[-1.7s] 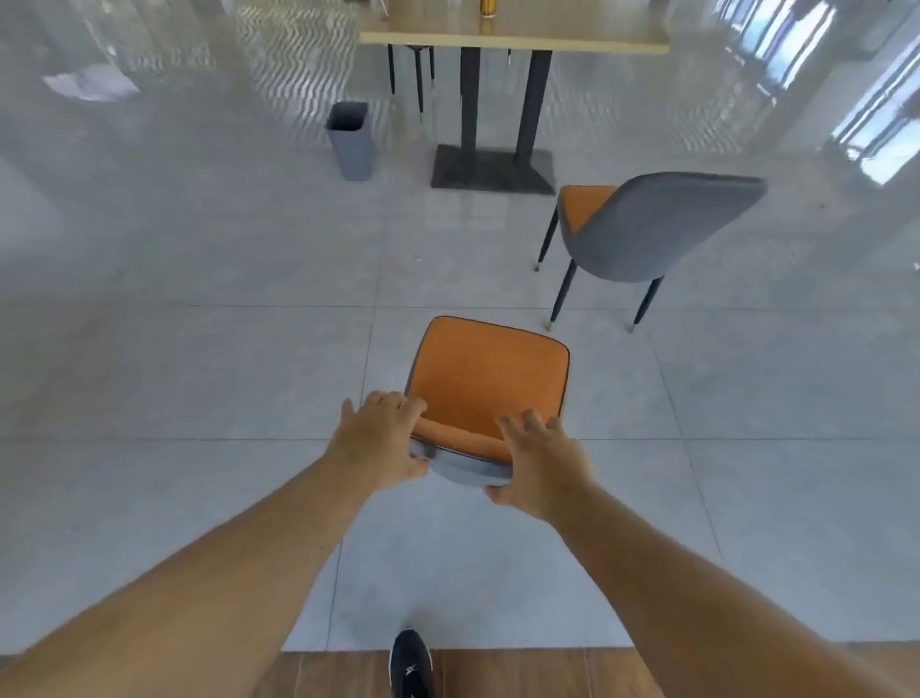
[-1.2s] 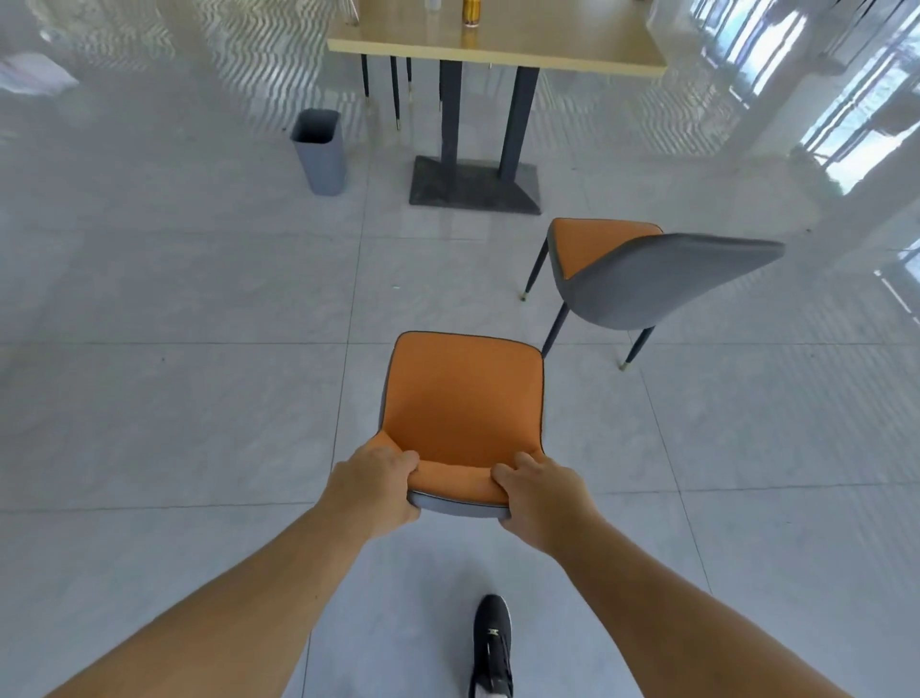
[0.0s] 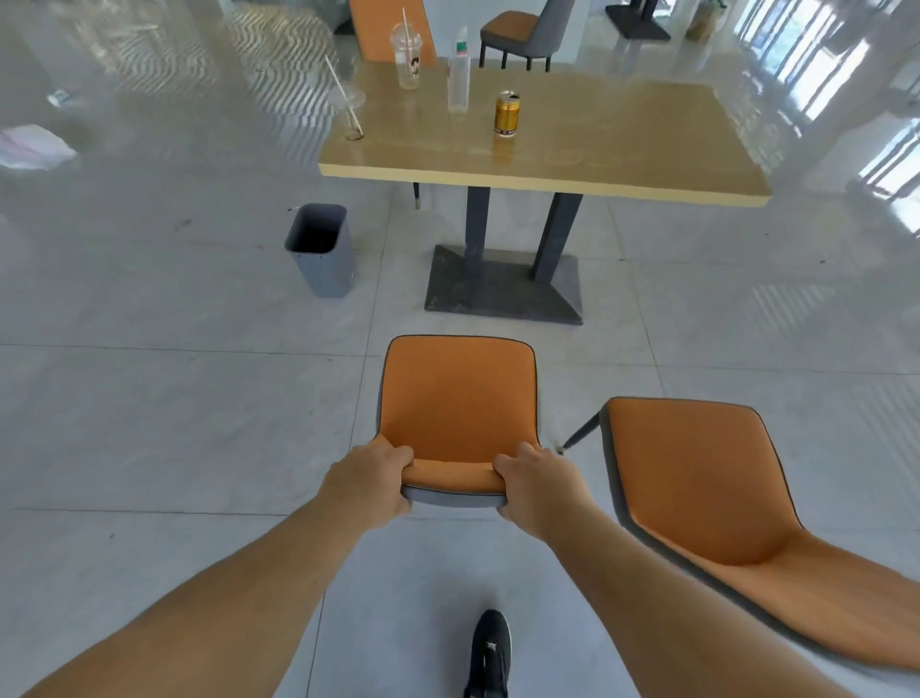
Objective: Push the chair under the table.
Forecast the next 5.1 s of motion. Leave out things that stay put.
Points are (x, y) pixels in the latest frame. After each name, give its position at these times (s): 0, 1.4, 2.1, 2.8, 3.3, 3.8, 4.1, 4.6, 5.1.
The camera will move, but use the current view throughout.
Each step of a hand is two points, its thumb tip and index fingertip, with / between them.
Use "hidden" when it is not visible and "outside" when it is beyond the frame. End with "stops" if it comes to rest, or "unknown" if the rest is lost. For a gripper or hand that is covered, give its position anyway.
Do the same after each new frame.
orange and gray chair: (457, 417) (464, 274) (450, 288) (450, 288) (450, 288) (450, 288) (450, 288) (471, 267) (490, 253)
orange and gray chair: (726, 518) (726, 518) (726, 518) (706, 482) (664, 389) (631, 305) (628, 293) (635, 289) (623, 287)
left hand: (409, 496)/(406, 474) (444, 269)/(437, 242) outside (868, 610)/(864, 584) (742, 424)/(746, 413) (678, 296)/(683, 292) (681, 284)/(679, 271) (513, 268)/(509, 261) (523, 282)/(525, 267)
right hand: (500, 493)/(506, 478) (500, 274)/(514, 244) outside outside (848, 436)/(819, 425) (761, 302)/(745, 298) (754, 287)/(740, 277) (662, 278)/(666, 277) (647, 289)/(653, 280)

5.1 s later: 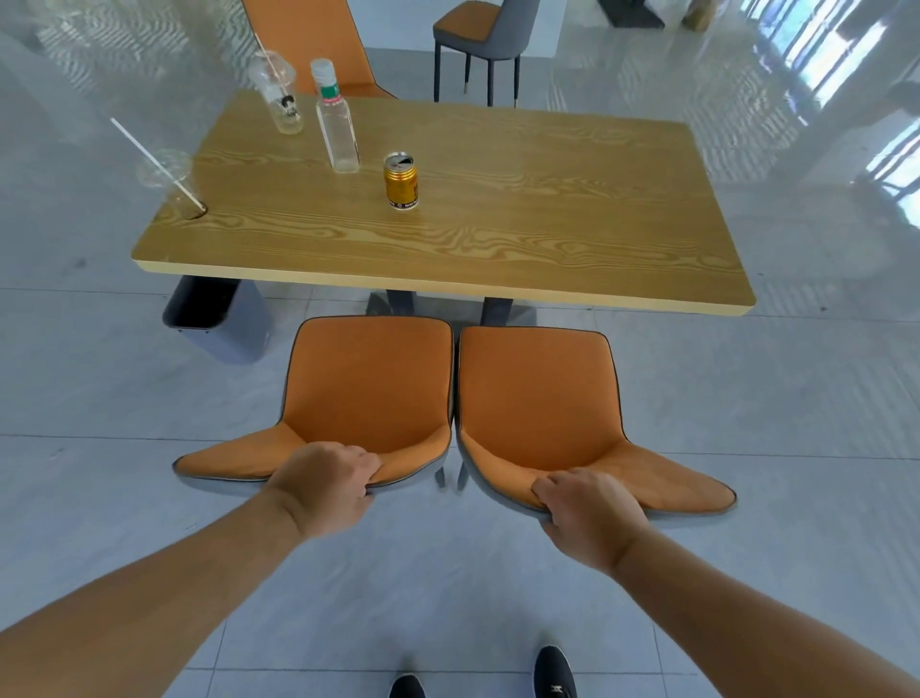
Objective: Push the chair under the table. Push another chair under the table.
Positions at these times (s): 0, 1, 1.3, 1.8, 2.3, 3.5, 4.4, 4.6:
orange and gray chair: (352, 403) (431, 357) stops
orange and gray chair: (553, 420) (624, 361) stops
orange and gray chair: (489, 26) (489, 26) (489, 26) (489, 26) (489, 26) (489, 26) (498, 4) (500, 0)
left hand: (359, 502)/(357, 487) outside outside outside outside outside outside outside
right hand: (544, 519)/(551, 512) outside outside outside outside outside outside outside

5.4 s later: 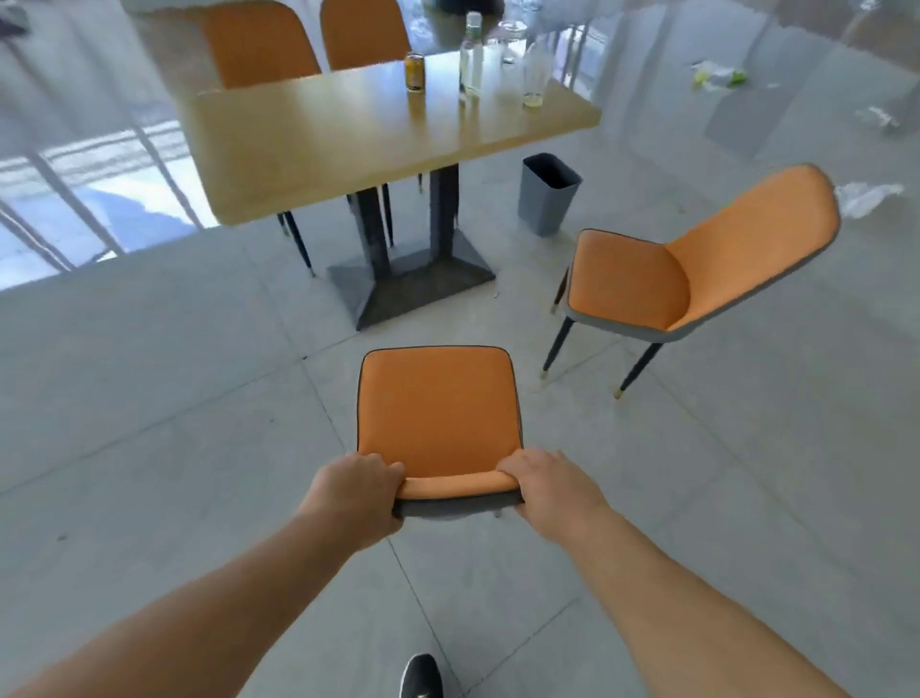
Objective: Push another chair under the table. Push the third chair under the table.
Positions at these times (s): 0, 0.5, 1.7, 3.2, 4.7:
orange and gray chair: (438, 429) (390, 342) (358, 307) stops
orange and gray chair: (683, 273) (683, 273) (683, 273) (720, 239) (547, 182)
left hand: (403, 508)/(392, 495) (363, 349)/(362, 341) (572, 161)/(536, 134) (828, 216)/(813, 193) (566, 196)/(557, 189)
right hand: (515, 494)/(500, 477) (455, 322)/(442, 317) (592, 158)/(588, 114) (831, 198)/(810, 191) (603, 189)/(594, 183)

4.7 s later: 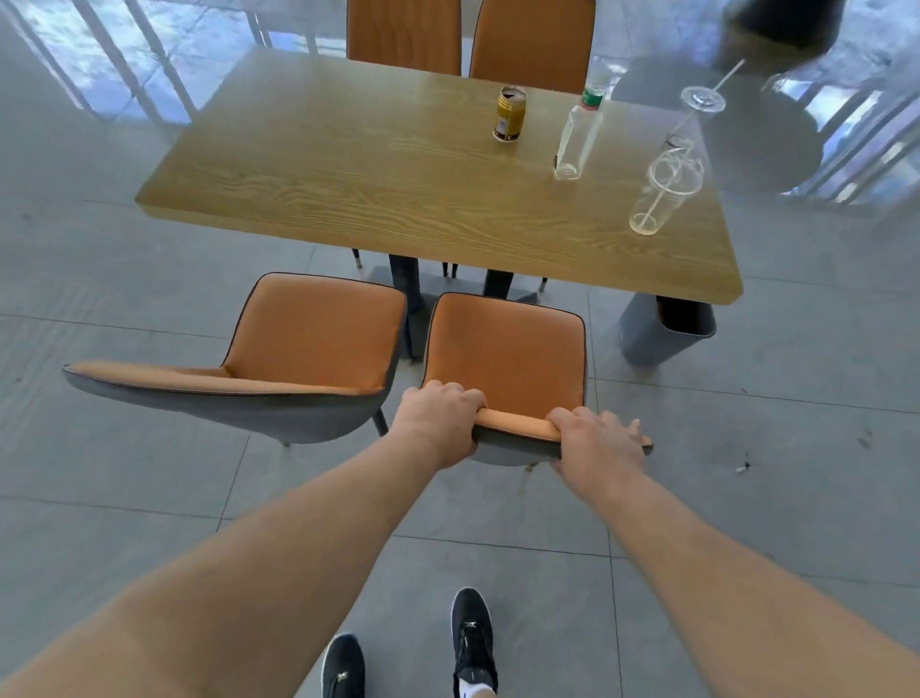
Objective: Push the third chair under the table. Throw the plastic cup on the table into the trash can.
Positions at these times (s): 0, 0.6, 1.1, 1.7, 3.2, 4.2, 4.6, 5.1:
orange and gray chair: (287, 360) (296, 355) (307, 357) (324, 374) stops
orange and gray chair: (506, 377) (487, 376) (489, 382) (525, 418) stops
left hand: (474, 435)/(479, 411) (259, 396)/(256, 398) (283, 421)/(271, 412) (437, 308)/(409, 235) outside (895, 64)/(845, 60) (792, 106)/(764, 110) (713, 135)/(685, 161)
right hand: (554, 456)/(550, 436) (447, 442)/(447, 438) (442, 449)/(447, 446) (511, 337)/(569, 284) outside outside/(906, 7) (808, 53)/(767, 17) (714, 126)/(673, 98)

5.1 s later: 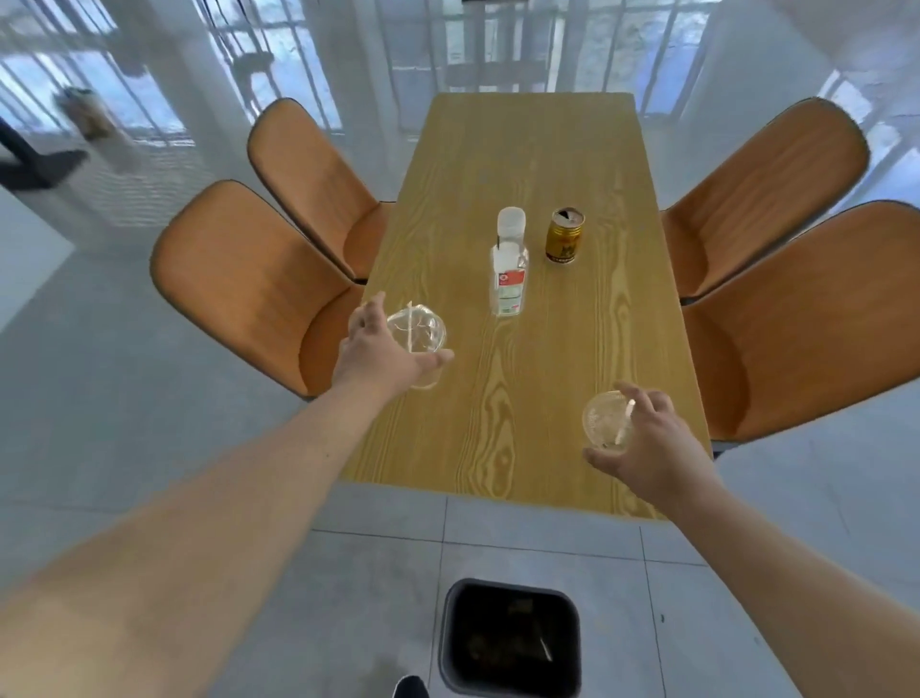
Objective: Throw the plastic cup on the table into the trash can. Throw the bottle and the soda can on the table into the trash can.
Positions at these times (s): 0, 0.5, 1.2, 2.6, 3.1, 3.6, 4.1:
clear flat-lid plastic cup with straw: (609, 422) (580, 478) (552, 692) hidden hidden hidden hidden
clear dome-lid plastic cup with straw: (418, 340) (480, 454) (486, 653) hidden hidden (471, 686) (471, 686)
clear bottle with white cap: (509, 266) (509, 266) (509, 266) (499, 267) (498, 372) (482, 591) (495, 683)
gold soda can: (563, 236) (563, 236) (563, 236) (554, 234) (568, 376) (572, 594) outside
left hand: (452, 352)/(380, 294) (494, 505)/(471, 428) (513, 694)/(466, 569) (526, 274)/(500, 249) (519, 392)/(500, 347) (500, 641)/(485, 573) (496, 681)/(459, 596)
right hand: (582, 452)/(623, 383) (547, 520)/(590, 435) outside/(577, 591) (554, 241)/(558, 191) (567, 387)/(569, 325) (564, 628)/(574, 542) (548, 697)/(571, 613)

